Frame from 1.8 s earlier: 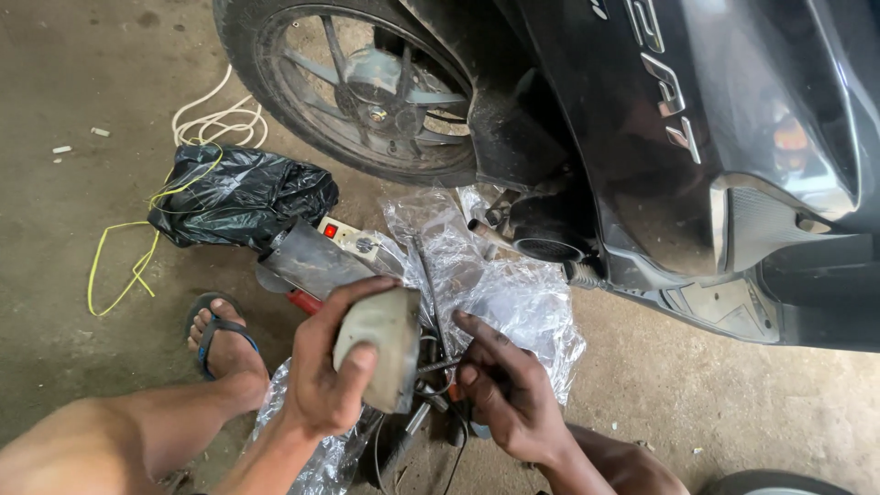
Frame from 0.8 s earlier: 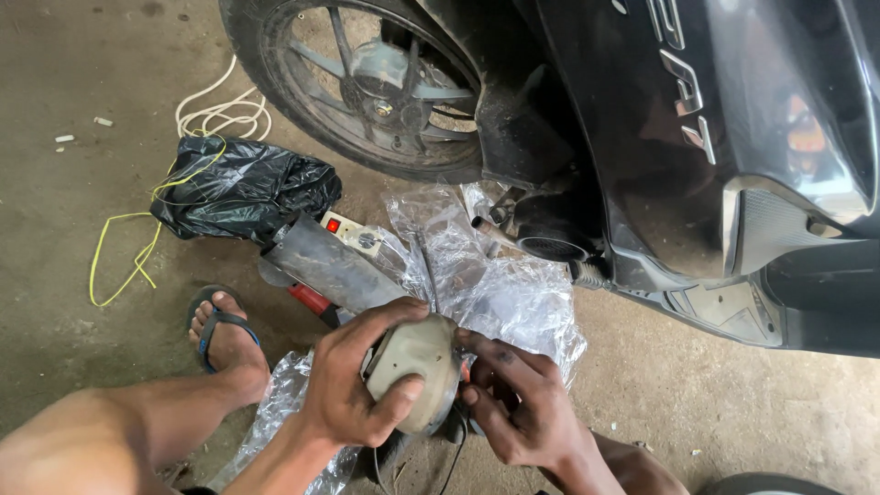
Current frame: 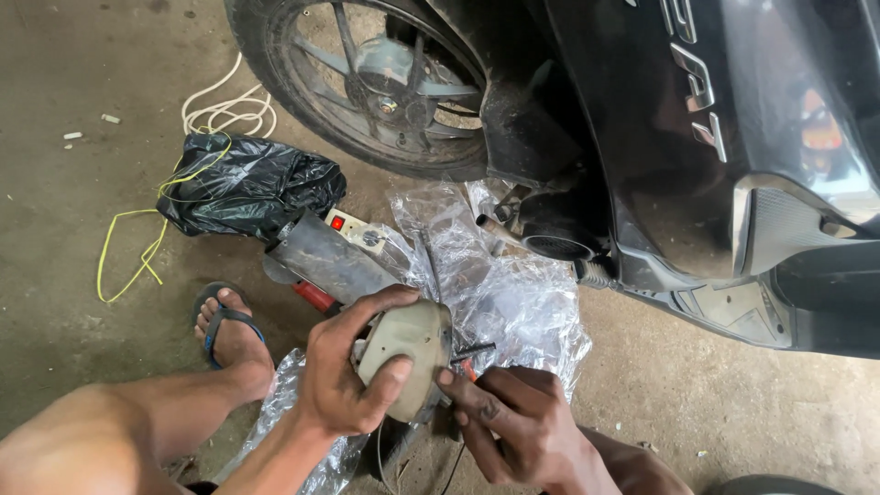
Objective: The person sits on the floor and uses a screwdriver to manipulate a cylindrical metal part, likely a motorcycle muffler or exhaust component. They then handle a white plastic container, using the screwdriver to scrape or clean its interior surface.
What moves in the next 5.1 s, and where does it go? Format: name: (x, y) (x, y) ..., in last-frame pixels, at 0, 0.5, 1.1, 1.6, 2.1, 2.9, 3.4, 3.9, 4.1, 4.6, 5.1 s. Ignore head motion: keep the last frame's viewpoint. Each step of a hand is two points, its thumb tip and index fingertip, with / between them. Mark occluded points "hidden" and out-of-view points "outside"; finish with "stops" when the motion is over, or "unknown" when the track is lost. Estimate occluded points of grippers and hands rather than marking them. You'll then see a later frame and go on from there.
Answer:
beige muffler end cap: (407, 360) (411, 372) (405, 364) (406, 366) (407, 372) (374, 322) (357, 294) (365, 293) (358, 242) (351, 272) (368, 278)
left hand: (404, 368)/(411, 297) (415, 384)/(422, 314) (400, 370)/(415, 304) (399, 374)/(416, 307) (399, 381)/(419, 312) (341, 308)/(366, 265) (284, 284)/(343, 259) (290, 276)/(345, 250) (281, 224)/(342, 202) (271, 258)/(326, 232) (293, 271)/(344, 244)
right hand: (469, 407)/(439, 375) (470, 386)/(456, 337) (465, 403)/(442, 371) (475, 386)/(450, 342) (460, 370)/(453, 322) (383, 393)/(390, 374) unknown

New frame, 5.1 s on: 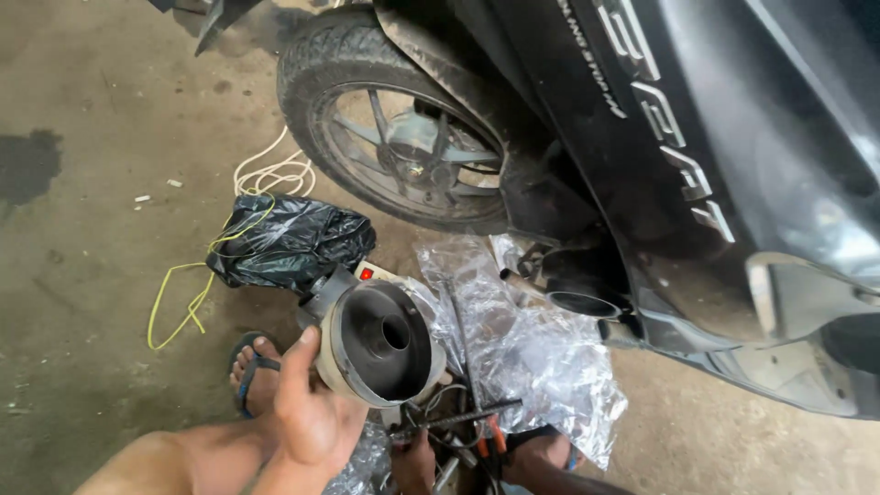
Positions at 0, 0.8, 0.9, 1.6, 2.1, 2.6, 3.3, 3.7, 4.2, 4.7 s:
beige muffler end cap: (377, 342) (373, 336) (370, 337) (370, 338) (376, 342) (379, 343) (400, 364) (412, 374) stops
silver and red sealant tube: hidden (452, 376) (448, 376) (451, 388) (449, 380) (462, 361) (455, 458) (446, 458) (450, 451) (451, 452)
left hand: (309, 335)/(356, 310) (318, 301)/(371, 292) (320, 301)/(373, 288) (318, 304)/(369, 286) (327, 309)/(378, 294) (334, 309)/(379, 300) (388, 345)/(410, 299) (400, 359)/(424, 310) (400, 363)/(428, 317) (403, 356)/(429, 314)
right hand: (397, 446)/(411, 427) (463, 386)/(492, 355) (463, 386)/(493, 353) (460, 394)/(484, 366) (465, 384)/(495, 359) (480, 366)/(518, 354) (462, 440)/(483, 319) (455, 439)/(461, 335) (463, 433)/(458, 337) (459, 432)/(453, 364)

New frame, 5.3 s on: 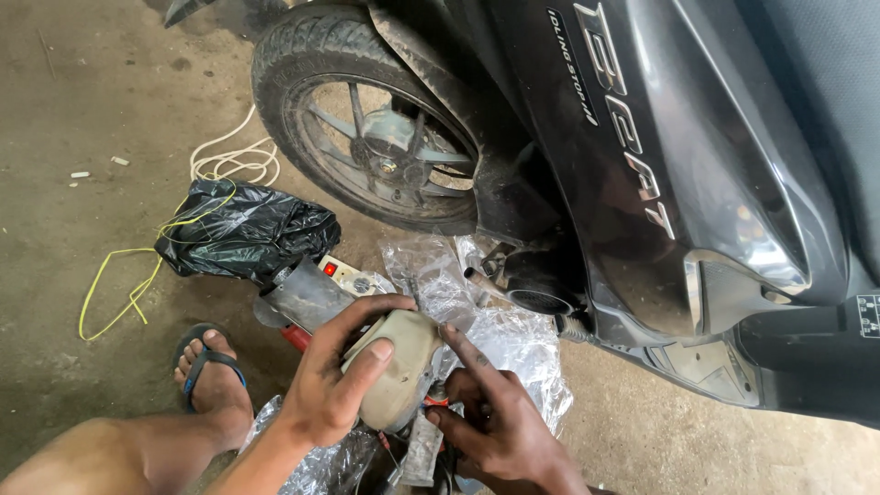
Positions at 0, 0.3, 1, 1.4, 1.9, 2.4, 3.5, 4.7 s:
beige muffler end cap: (397, 368) (389, 365) (392, 372) (390, 369) (395, 383) (389, 379) (391, 383) (402, 389)
silver and red sealant tube: (425, 441) (435, 427) (432, 437) (431, 443) (435, 458) (443, 440) (450, 466) (445, 456)
left hand: (383, 353)/(412, 310) (375, 349)/(405, 304) (386, 359)/(412, 316) (383, 357)/(408, 313) (379, 385)/(410, 322) (369, 380)/(404, 321) (383, 385)/(413, 327) (391, 406)/(418, 338)
right hand: (432, 419)/(445, 324) (444, 405)/(438, 344) (437, 413)/(436, 341) (432, 429)/(422, 371) (440, 439)/(448, 334) (449, 418)/(459, 331) (453, 459)/(433, 399) (447, 440)/(447, 358)

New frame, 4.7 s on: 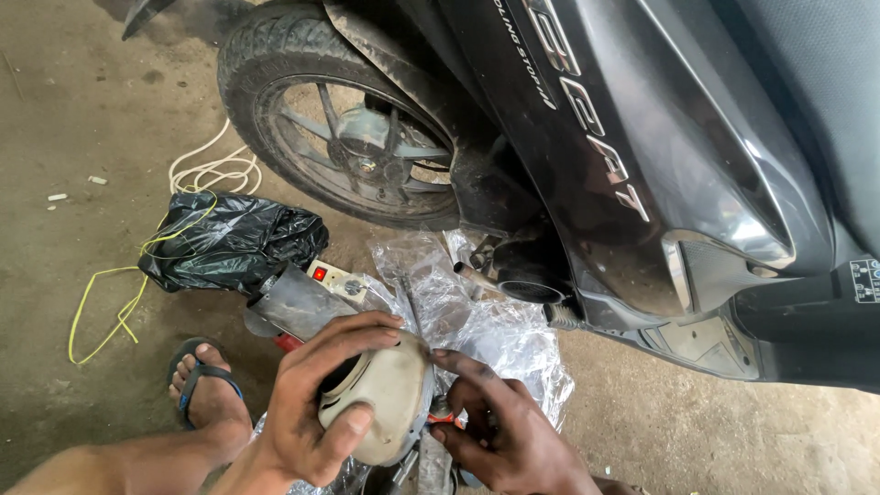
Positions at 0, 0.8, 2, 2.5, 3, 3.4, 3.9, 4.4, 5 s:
beige muffler end cap: (380, 396) (376, 400) (343, 332) (347, 341) (354, 353) (401, 414) (378, 393) (405, 430) (412, 436)
silver and red sealant tube: (436, 456) (428, 459) (411, 467) (399, 469) (447, 389) (460, 352) (435, 334) (466, 374) (472, 383)
small white tube cap: hidden hidden hidden hidden hidden hidden (476, 344) (490, 340) (483, 363)
left hand: (367, 415)/(396, 342) (360, 416)/(394, 345) (281, 302)/(347, 289) (266, 324)/(331, 299) (291, 310)/(352, 304) (358, 346)/(424, 373) (324, 331)/(392, 346) (372, 358)/(434, 396) (388, 363)/(450, 403)
right hand: (438, 440)/(433, 358) (430, 434)/(421, 347) (413, 457)/(429, 329) (397, 467)/(412, 335) (467, 362)/(501, 284) (456, 362)/(491, 296) (487, 356)/(488, 307) (504, 344)/(513, 300) (492, 365)/(493, 319)

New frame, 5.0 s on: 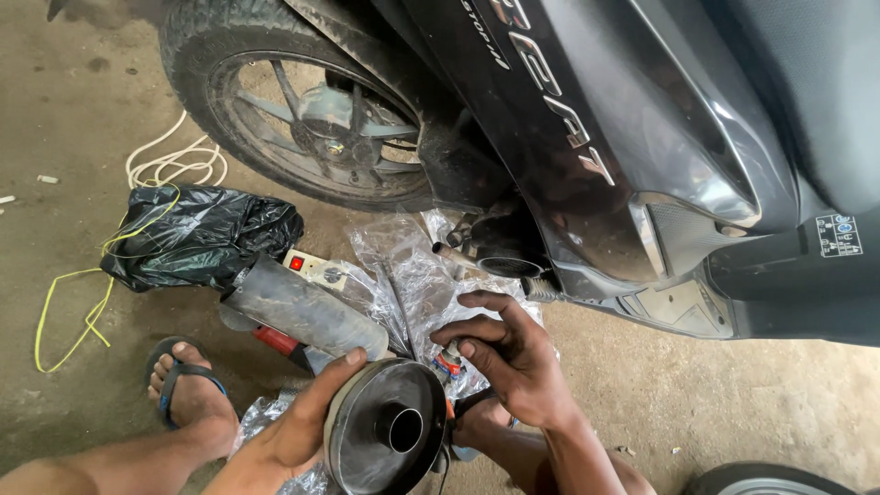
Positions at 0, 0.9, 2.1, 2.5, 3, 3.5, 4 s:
beige muffler end cap: (386, 426) (388, 420) (329, 329) (333, 331) (320, 323) stops
left hand: (357, 355)/(424, 390) (354, 351)/(409, 382) (265, 303)/(346, 292) (259, 320)/(324, 293) (254, 306)/(332, 285) (264, 311)/(344, 302) (251, 309)/(328, 287)
right hand: (464, 349)/(463, 303) (461, 352)/(462, 302) (408, 405)/(399, 318) (386, 426)/(395, 326) (412, 376)/(400, 332) (386, 400)/(386, 330) (371, 413)/(393, 319)

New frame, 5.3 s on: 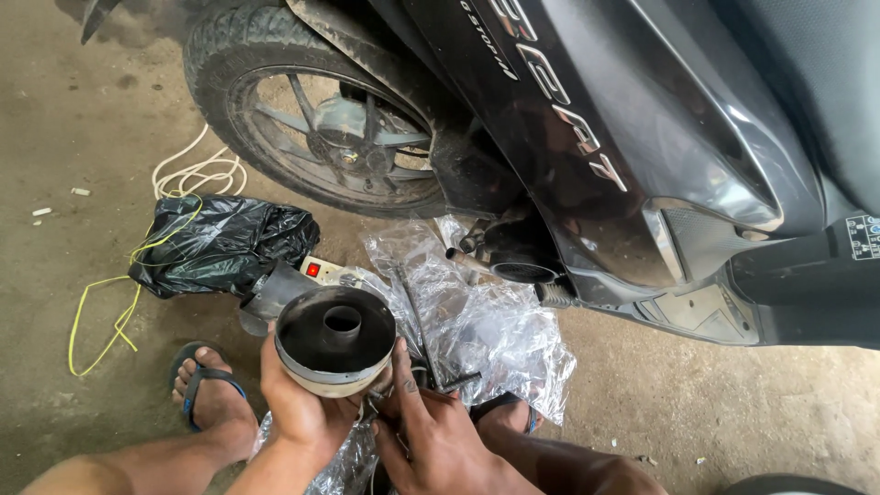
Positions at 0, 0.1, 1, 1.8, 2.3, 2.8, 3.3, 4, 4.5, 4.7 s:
beige muffler end cap: (335, 340) (335, 340) (358, 341) (350, 333) (317, 297) (355, 308) (442, 293) (470, 304) (466, 320) (476, 333)
gray cylindrical muffler body: (278, 292) (278, 292) (278, 292) (278, 292) (278, 292) (278, 292) (278, 292) (326, 315) (337, 332) (363, 349)
left hand: (273, 321)/(337, 305) (266, 332)/(329, 308) (283, 328)/(348, 310) (275, 335)/(327, 306) (243, 299)/(296, 273) (335, 330)/(313, 288) (315, 304)/(298, 298) (293, 281)/(245, 294) (356, 316)/(296, 280) (395, 357)/(343, 289)
right hand: (380, 429)/(401, 341) (379, 437)/(401, 341) (415, 384)/(414, 313) (375, 439)/(407, 335) (411, 377)/(421, 306) (377, 361)/(437, 277) (468, 314)/(444, 274) (534, 310)/(479, 280) (506, 338)/(478, 283) (484, 350)/(490, 288)

